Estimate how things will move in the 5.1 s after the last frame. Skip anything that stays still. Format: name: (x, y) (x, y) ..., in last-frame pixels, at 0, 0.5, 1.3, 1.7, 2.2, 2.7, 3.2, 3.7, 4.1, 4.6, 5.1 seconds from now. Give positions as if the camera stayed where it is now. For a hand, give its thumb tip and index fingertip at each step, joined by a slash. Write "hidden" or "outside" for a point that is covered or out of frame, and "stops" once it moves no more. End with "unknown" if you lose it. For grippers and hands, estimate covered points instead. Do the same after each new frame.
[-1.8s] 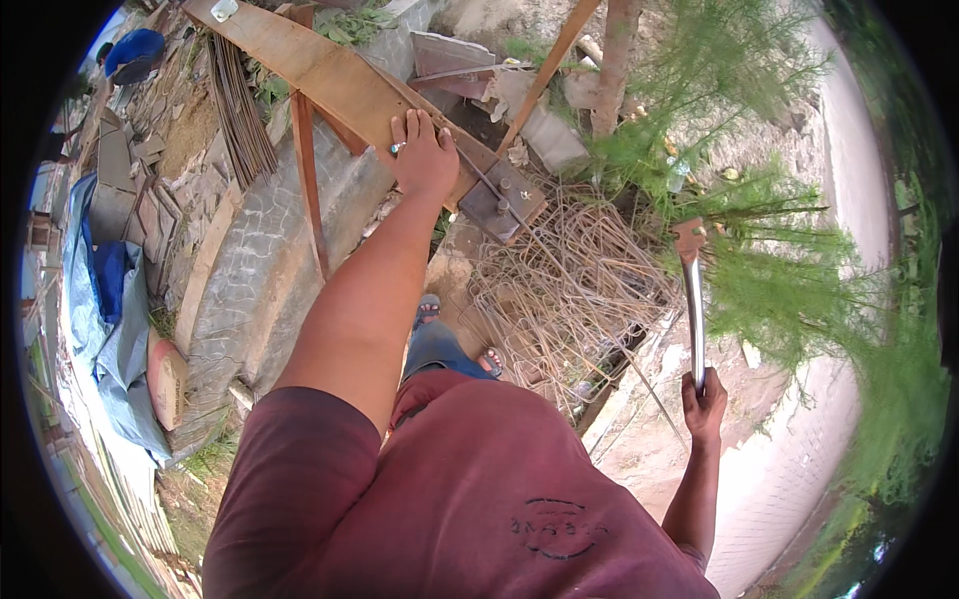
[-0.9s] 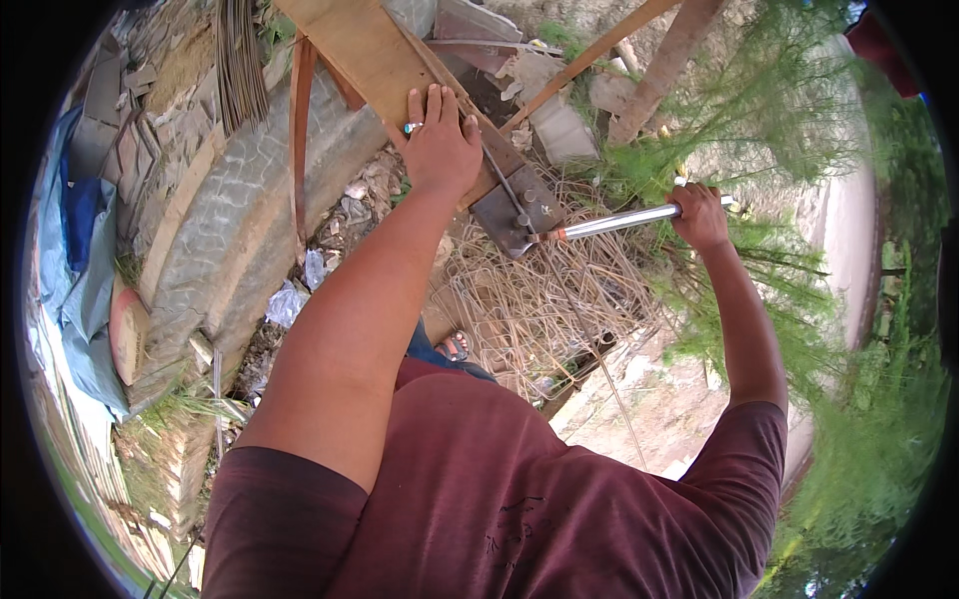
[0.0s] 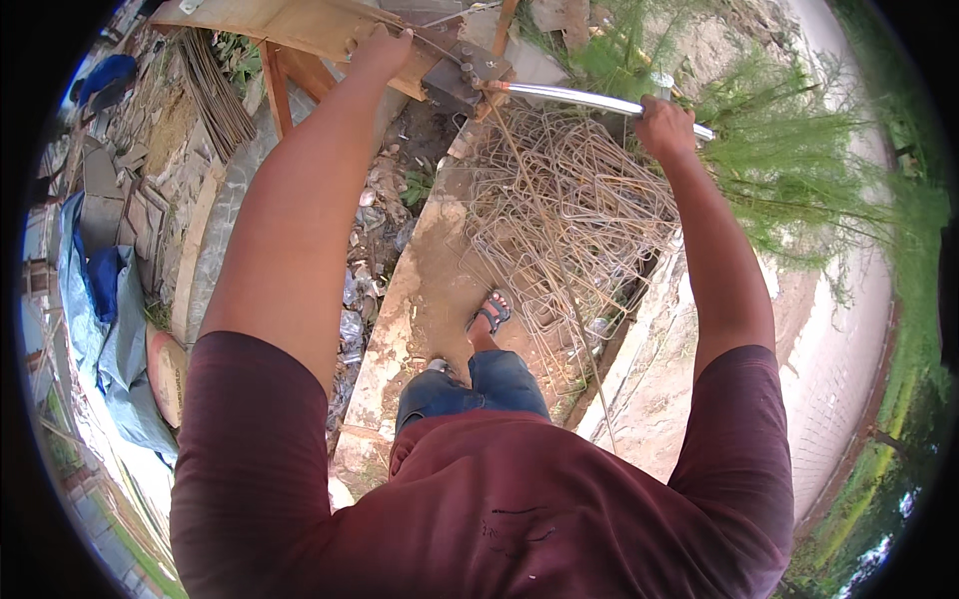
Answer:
silver rebar bending lever: (602, 102) (623, 102) (563, 147) (517, 195) (541, 182) outside (601, 26) (596, 52) (585, 97) (569, 97) (616, 98)
thin rusty rebar rod: (479, 84) (500, 126) (473, 91) (486, 75) (481, 68) outside (456, 41) (475, 53) (487, 84) (472, 62) (473, 67)
left hand: (409, 38)/(386, 30) (518, 431)/(521, 446) (295, 360)/(292, 367) (259, 342)/(255, 356) (353, 226)/(347, 228) (267, 218)/(271, 237) (336, 243)/(343, 267) (325, 206)/(323, 235) (323, 196)/(321, 218) (332, 127)/(327, 149) (403, 73)/(396, 92)
right hand: (642, 115)/(647, 111) (661, 134)/(665, 128) (592, 197)/(619, 208) (530, 251)/(533, 281) (555, 256)/(572, 263) (607, 64)/(624, 60) (606, 127)/(624, 136) (592, 134)/(608, 141) (570, 149)/(586, 160) (546, 136)/(559, 150) (606, 162)/(623, 171)

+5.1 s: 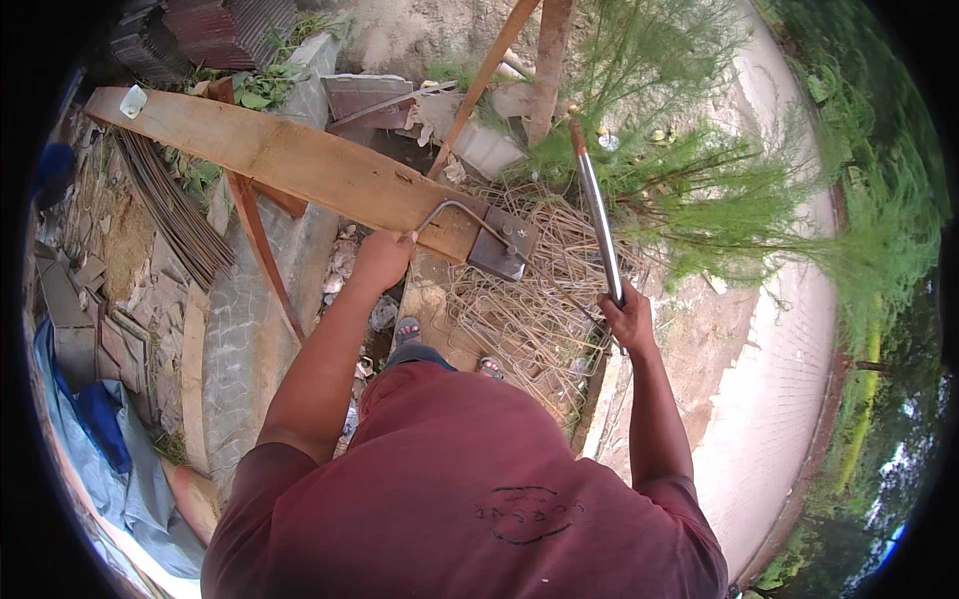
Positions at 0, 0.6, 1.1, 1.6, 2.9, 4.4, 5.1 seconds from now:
silver rebar bending lever: (602, 232) (616, 253) (592, 226) (587, 220) (565, 325) (578, 324) (577, 317)
thin rusty rebar rod: (479, 222) (481, 227) (479, 229) (470, 219) (483, 202) (483, 217) (470, 262)
left hand: (416, 236)/(408, 251) (412, 240)/(405, 256) (408, 241)/(401, 266) (403, 231)/(393, 249) (277, 377)/(276, 379) (285, 380)/(282, 381) (282, 394)/(290, 396)
right hand: (603, 295)/(613, 294) (653, 238)/(659, 239) (630, 200)/(625, 196) (627, 208)/(626, 206) (583, 362)/(595, 359) (600, 377)/(611, 378) (600, 377)/(609, 381)

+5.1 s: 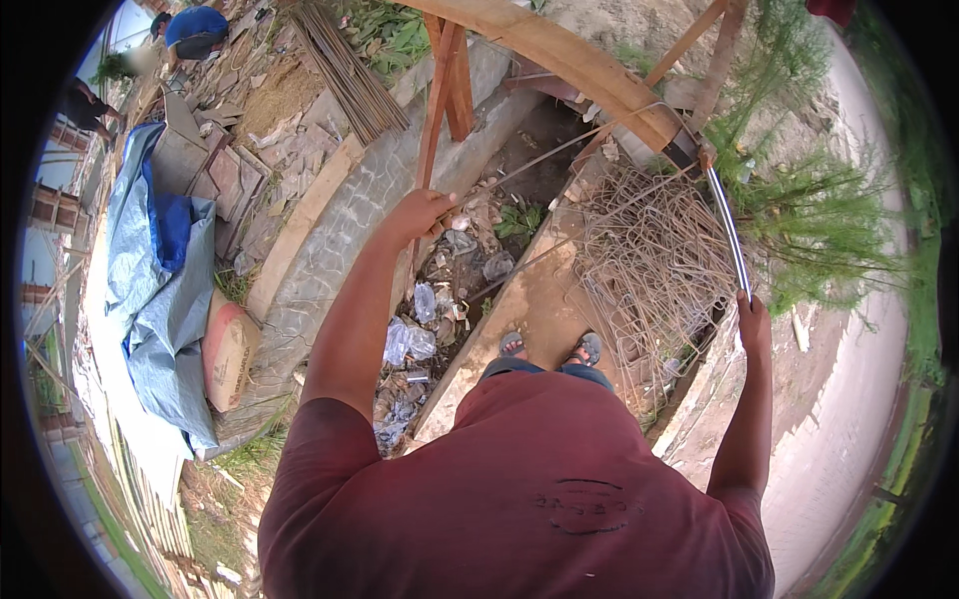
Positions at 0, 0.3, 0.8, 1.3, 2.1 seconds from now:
silver rebar bending lever: (730, 232) (736, 230) (714, 236) (765, 235) (864, 248)
thin rusty rebar rod: (682, 126) (680, 122) (680, 119) (680, 137) (841, 96)
left hand: (454, 198)/(452, 214) (439, 215)/(436, 226) (439, 216)/(433, 224) (479, 292)/(477, 304) (746, 294)/(749, 289)
right hand: (741, 290)/(743, 307) (754, 283)/(757, 306) (719, 289)/(721, 308) (738, 295)/(738, 308) (818, 257)/(807, 260)

